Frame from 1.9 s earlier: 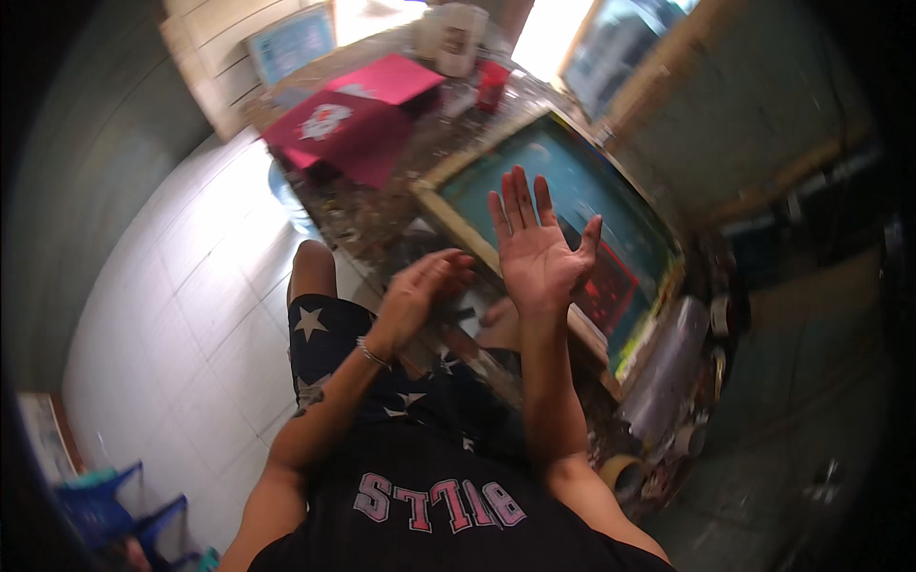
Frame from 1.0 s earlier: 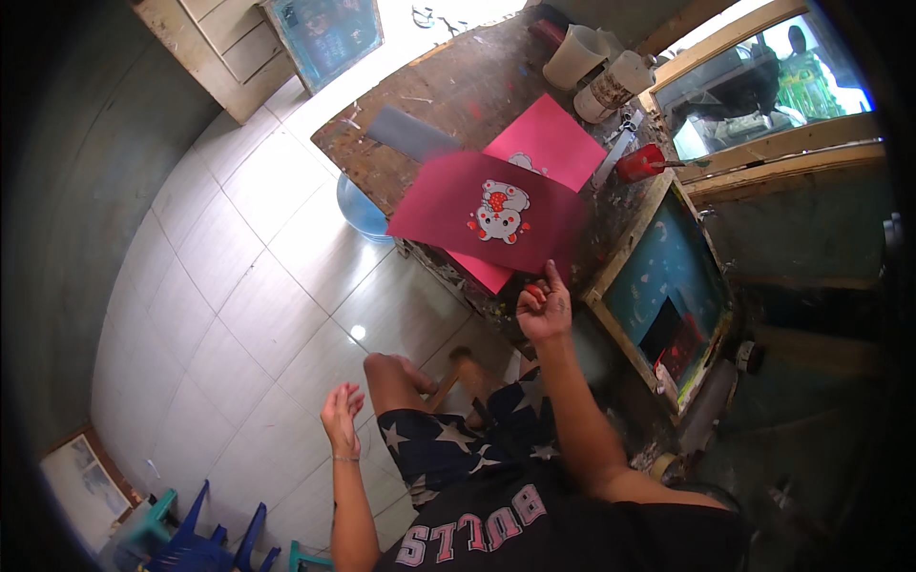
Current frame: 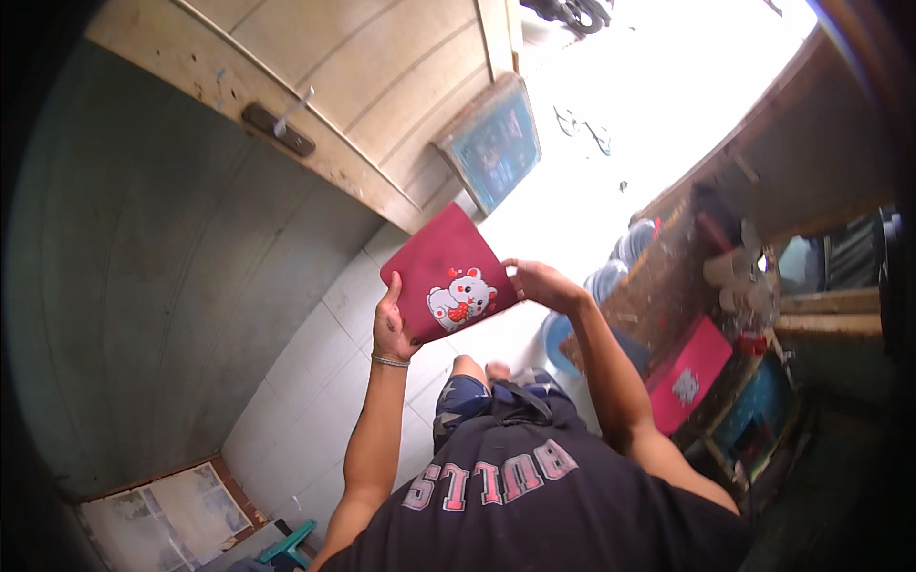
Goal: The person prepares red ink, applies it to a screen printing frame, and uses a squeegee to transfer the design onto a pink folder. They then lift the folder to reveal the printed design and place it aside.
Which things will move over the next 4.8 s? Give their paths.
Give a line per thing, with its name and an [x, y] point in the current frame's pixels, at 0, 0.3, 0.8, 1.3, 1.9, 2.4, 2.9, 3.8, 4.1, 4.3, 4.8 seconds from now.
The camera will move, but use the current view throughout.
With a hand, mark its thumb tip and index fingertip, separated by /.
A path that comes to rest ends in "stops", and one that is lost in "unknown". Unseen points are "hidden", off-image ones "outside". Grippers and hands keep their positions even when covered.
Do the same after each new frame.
dark pink folder with bear and red heart print: [448, 277] [470, 160] [602, 56] outside outside outside outside outside outside stops
left hand: [387, 273]/[421, 261] [411, 137]/[438, 130] [550, 35]/[567, 33] outside outside outside outside outside outside outside outside
right hand: [509, 271]/[488, 273] [523, 212]/[514, 195] [628, 96]/[626, 93] [632, 18]/[625, 23] outside outside outside outside outside outside outside

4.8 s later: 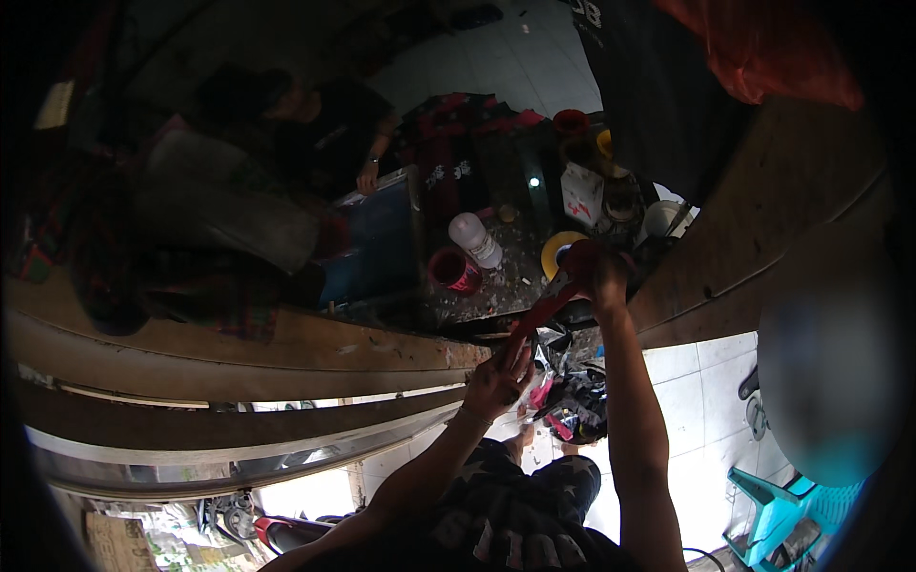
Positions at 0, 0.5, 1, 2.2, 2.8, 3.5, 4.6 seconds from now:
dark pink folder with bear and red heart print: [555, 296] [542, 339] [440, 509] [230, 505] [224, 447] [288, 481] [257, 474]
left hand: [491, 367]/[515, 336] [502, 425]/[516, 409] [412, 536]/[376, 499] [232, 522]/[235, 520] [214, 465]/[219, 461] [284, 500]/[282, 491] [245, 480]/[249, 473]
right hand: [566, 263]/[569, 255] [580, 297]/[569, 286] [428, 509]/[449, 494] [219, 468]/[218, 464] [228, 435]/[228, 426] [277, 469]/[283, 461] [391, 531]/[413, 540]

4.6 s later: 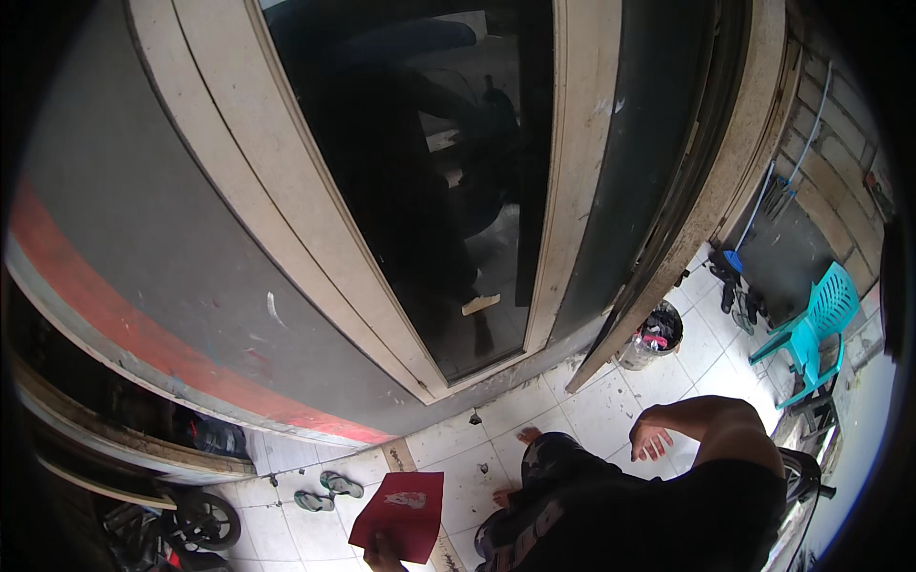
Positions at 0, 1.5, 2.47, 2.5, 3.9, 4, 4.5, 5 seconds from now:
dark pink folder with bear and red heart print: [401, 515] [255, 550] [175, 388] [172, 386] [147, 311] [141, 317] [174, 327] [190, 290]
brown plastic stool: hidden hidden hidden hidden [124, 329] [124, 329] [128, 341] [131, 351]
left hand: [379, 535]/[379, 524] [235, 554]/[235, 549] [161, 384]/[165, 385] [160, 376]/[165, 379] [141, 311]/[144, 314] [135, 316]/[138, 318] [164, 311]/[166, 315] [182, 283]/[184, 281]
right hand: [625, 462]/[642, 462] [229, 524]/[241, 526] [215, 389]/[218, 395] [216, 383]/[218, 390] [167, 287]/[170, 289] [163, 292]/[165, 295] [134, 340]/[135, 343] [125, 358]/[127, 363]

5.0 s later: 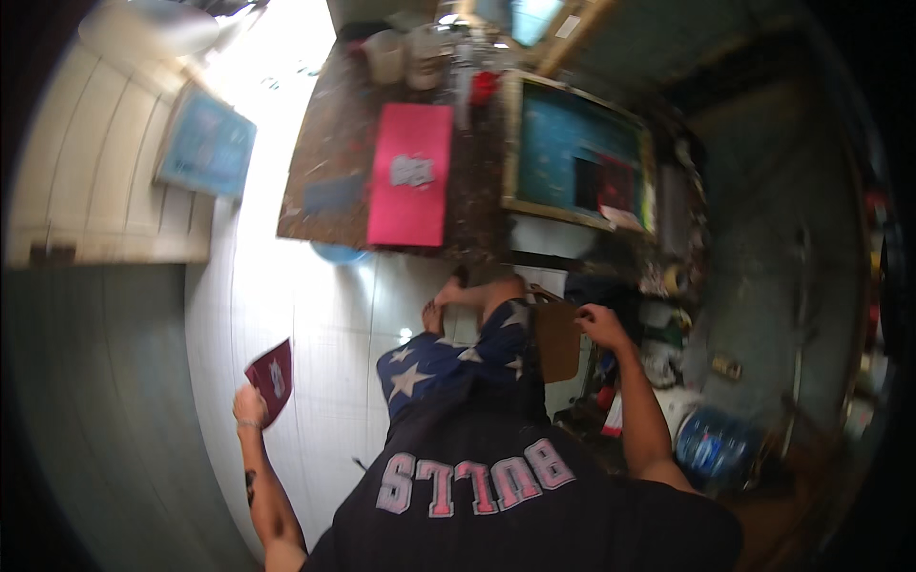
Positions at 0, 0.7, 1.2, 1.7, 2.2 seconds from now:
dark pink folder with bear and red heart print: [270, 380] [320, 375] [396, 337] [335, 313] [328, 287]
brown plastic stool: [554, 337] [505, 344] [484, 347] stops
left hand: [257, 391]/[258, 395] [317, 391]/[318, 391] [386, 367]/[387, 367] [347, 334]/[346, 334] [388, 310]/[387, 319]
right hand: [577, 320]/[579, 311] [578, 218]/[569, 207] [577, 177]/[564, 165] [600, 211]/[594, 201] [576, 185]/[568, 177]

